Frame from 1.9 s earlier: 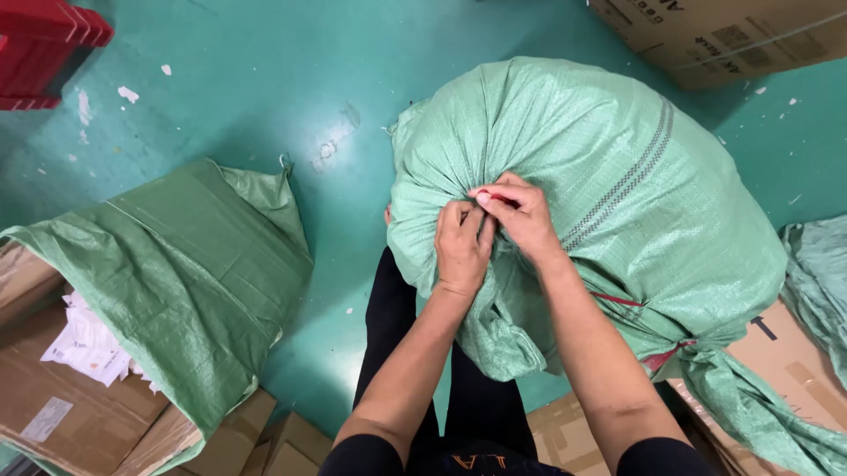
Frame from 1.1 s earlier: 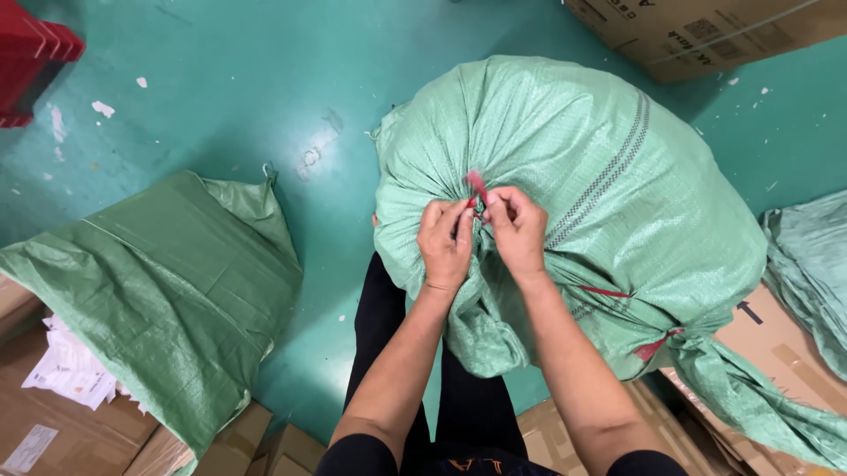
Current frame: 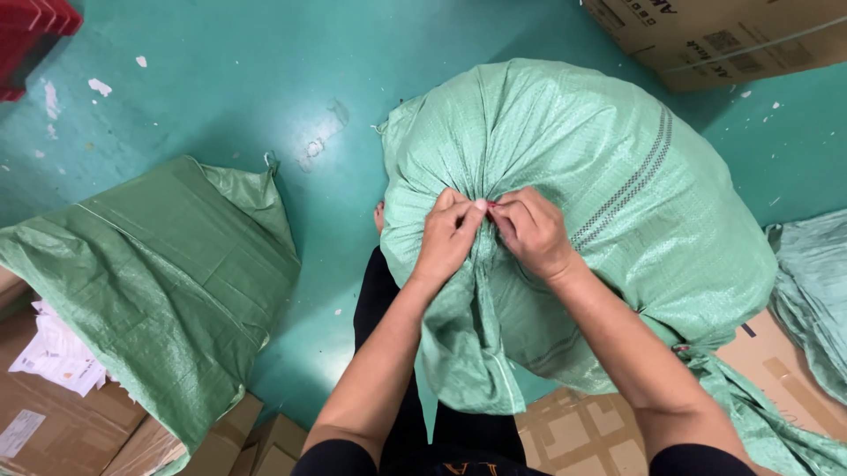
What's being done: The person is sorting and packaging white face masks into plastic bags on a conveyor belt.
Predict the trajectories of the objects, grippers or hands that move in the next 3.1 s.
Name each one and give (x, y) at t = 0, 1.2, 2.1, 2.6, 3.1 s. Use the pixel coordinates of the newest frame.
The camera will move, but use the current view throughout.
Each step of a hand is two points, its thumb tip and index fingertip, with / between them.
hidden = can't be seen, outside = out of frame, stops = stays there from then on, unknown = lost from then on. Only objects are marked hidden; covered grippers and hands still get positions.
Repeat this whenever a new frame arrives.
full green woven sack: (572, 218) (587, 212) (587, 221) (569, 225) (480, 185)
red tie string: (488, 205) (475, 216) (496, 221) (494, 221) (526, 182)
left hand: (483, 206)/(482, 211) (468, 174)/(472, 186) (490, 224)/(489, 216) (485, 219)/(486, 210) (510, 166)/(509, 168)
right hand: (492, 207)/(500, 209) (497, 218)/(495, 227) (502, 221)/(499, 212) (500, 225)/(496, 217) (499, 197)/(508, 189)

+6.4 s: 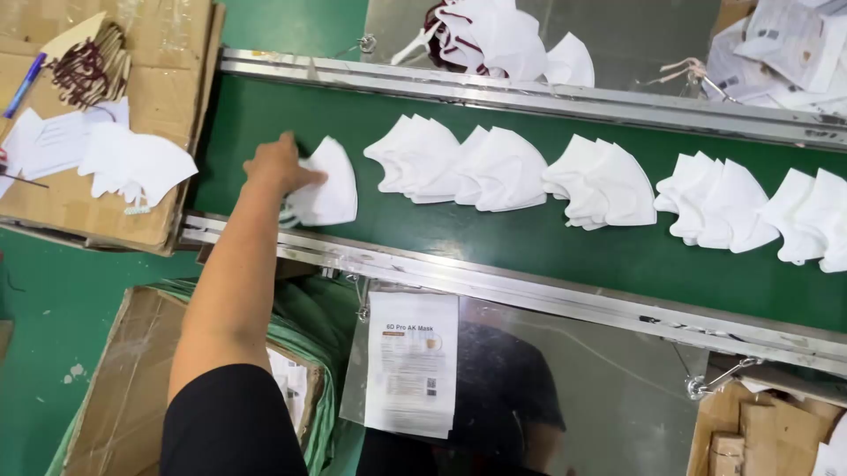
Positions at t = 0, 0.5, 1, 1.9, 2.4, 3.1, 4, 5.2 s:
white folded face mask: (327, 185) (309, 187) (218, 189) (124, 176) stops
stack of white masks: (413, 156) (413, 156) (413, 156) (318, 124) (329, 150) (383, 171) (361, 190) (347, 195)
small pile of white masks: (602, 182) (602, 182) (602, 182) (416, 114) (416, 94) hidden hidden hidden
left hand: (328, 175)/(289, 132) (300, 183)/(271, 164) (202, 190)/(184, 183) (302, 128)/(295, 106) (325, 152)/(302, 133) (362, 162)/(360, 151) (361, 216)/(333, 136) (362, 233)/(338, 142)

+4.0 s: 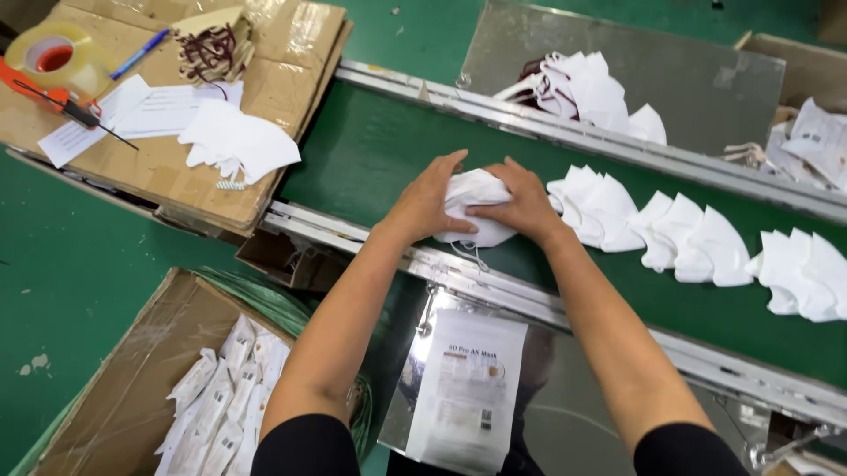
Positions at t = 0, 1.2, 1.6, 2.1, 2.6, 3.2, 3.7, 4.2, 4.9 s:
stack of white masks: (476, 206) (471, 206) (465, 206) (535, 368) (711, 440) outside outside stops
stack of white masks: (596, 209) (596, 209) (596, 209) (596, 209) (596, 209) (596, 209) (503, 195) (491, 193) (605, 253)
small pile of white masks: (803, 275) (803, 275) (803, 275) (803, 275) (803, 275) (803, 275) (803, 275) (595, 195) hidden
small pile of white masks: hidden hidden (838, 311) (838, 311) (838, 311) (838, 311) (838, 311) (838, 311) (765, 268)
left hand: (468, 230)/(464, 154) (464, 246)/(469, 160) (456, 227)/(471, 177) (424, 316)/(408, 284) (492, 389)/(488, 368) (501, 401)/(499, 384) (471, 161)/(447, 145) (477, 189)/(446, 159) (553, 236)/(545, 215)
right hand: (472, 221)/(479, 163) (459, 221)/(488, 161) (452, 230)/(476, 180) (565, 360)/(568, 343) (737, 462)/(743, 441) outside (705, 351)/(745, 336) (596, 222)/(625, 201) (679, 281)/(704, 264)

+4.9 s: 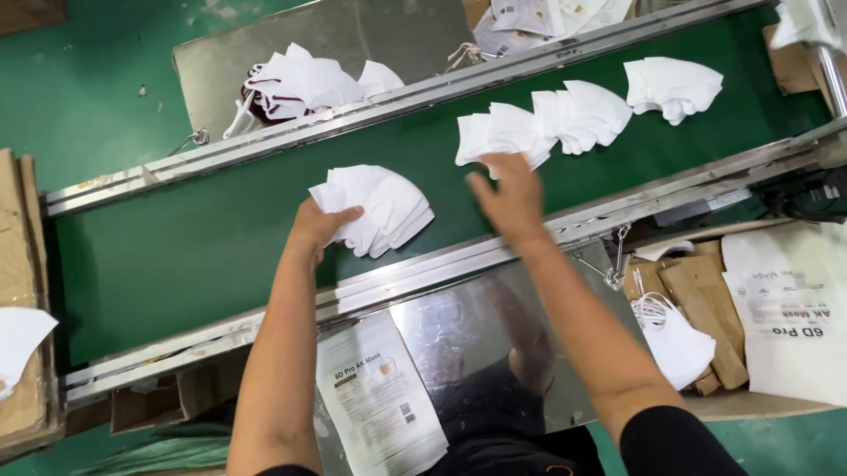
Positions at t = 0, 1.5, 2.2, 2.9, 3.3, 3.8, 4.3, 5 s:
stack of white masks: (377, 209) (450, 221) (597, 297) (518, 427) (501, 406) (485, 405) (491, 343) (505, 357)
printed plastic mask bag: (380, 397) (380, 397) (380, 397) (380, 397) (380, 397) (380, 397) (380, 388) (473, 386)
left hand: (362, 212)/(348, 198) (444, 225)/(416, 167) (387, 319)/(372, 300) (500, 411)/(490, 345) (495, 394)/(486, 342) (478, 395)/(473, 340) (359, 356)/(351, 355) (458, 360)/(448, 356)
right hand: (459, 186)/(468, 161) (428, 207)/(428, 178) (483, 260)/(484, 240) (500, 388)/(506, 360) (491, 407)/(495, 344) (479, 406)/(482, 349) (513, 327)/(501, 298) (481, 344)/(471, 306)

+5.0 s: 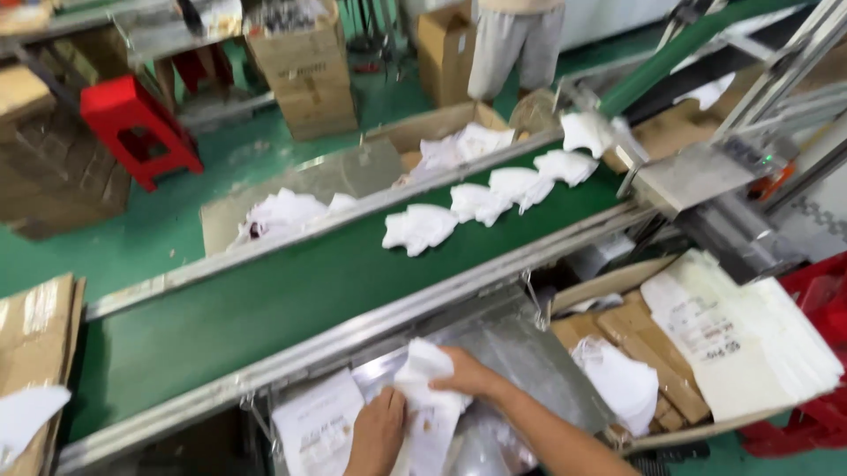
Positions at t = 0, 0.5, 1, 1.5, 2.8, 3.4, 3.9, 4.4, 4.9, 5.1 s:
stack of white masks: (430, 370) (462, 395) (415, 335) (410, 341) (428, 405) (419, 403) (400, 404) (444, 360) (448, 342) (448, 342)
stack of white masks: (420, 227) (420, 227) (420, 227) (420, 227) (420, 227) (420, 227) (420, 227) (420, 227) (420, 227) (301, 258)
small pile of white masks: (520, 186) (520, 186) (520, 186) (520, 186) (520, 186) (520, 186) (520, 186) (520, 186) (428, 219) (388, 231)
printed plastic mask bag: (426, 430) (412, 407) (419, 406) (404, 386) (435, 425) (421, 421) (400, 399) (444, 354) (447, 337) (447, 337)
left hand: (413, 411)/(403, 406) (406, 388)/(404, 379) (428, 398)/(428, 387) (411, 384)/(408, 373) (442, 422)/(418, 398) (404, 401)/(398, 401) (366, 373)/(366, 369) (397, 338)/(379, 332) (270, 263)/(247, 268) (301, 254)/(263, 276)
right hand: (429, 388)/(420, 359) (459, 368)/(437, 349) (433, 350)/(410, 326) (429, 358)/(408, 325) (454, 421)/(439, 407) (422, 409)/(419, 377) (427, 401)/(428, 395) (557, 186)/(548, 136) (420, 236)/(417, 223) (389, 240)/(390, 223)

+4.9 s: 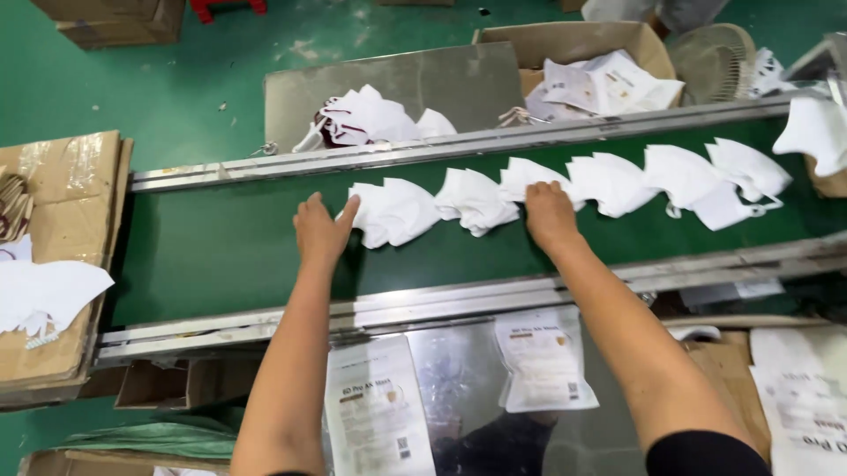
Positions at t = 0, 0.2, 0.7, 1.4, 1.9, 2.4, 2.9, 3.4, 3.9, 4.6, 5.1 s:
stack of white masks: (393, 212) (401, 218) (440, 222) (461, 222) (463, 231) (577, 210) (521, 313) (483, 412) (478, 424) (480, 366) (491, 355)
small pile of white masks: (536, 181) (481, 179) hidden hidden hidden hidden hidden hidden hidden hidden hidden
printed plastic mask bag: (379, 407) (379, 407) (379, 407) (379, 407) (379, 407) (379, 407) (379, 407) (379, 407) (379, 407) (379, 412) (447, 417)
left hand: (356, 201)/(328, 196) (391, 197)/(340, 205) (417, 202)/(423, 215) (449, 207)/(445, 218) (466, 260)/(454, 196) (437, 248)/(419, 217) (499, 372)/(490, 349) (476, 441)/(467, 371) (473, 441)/(479, 392) (368, 381)/(366, 376) (425, 415)/(434, 407)
right hand: (530, 211)/(531, 193) (495, 207)/(502, 186) (435, 270)/(448, 218) (492, 229)/(496, 216) (447, 273)/(465, 180) (510, 222)/(512, 202) (532, 306)/(523, 278) (476, 431)/(474, 381) (462, 446)/(483, 381) (502, 361)/(498, 334) (495, 364)/(496, 327)

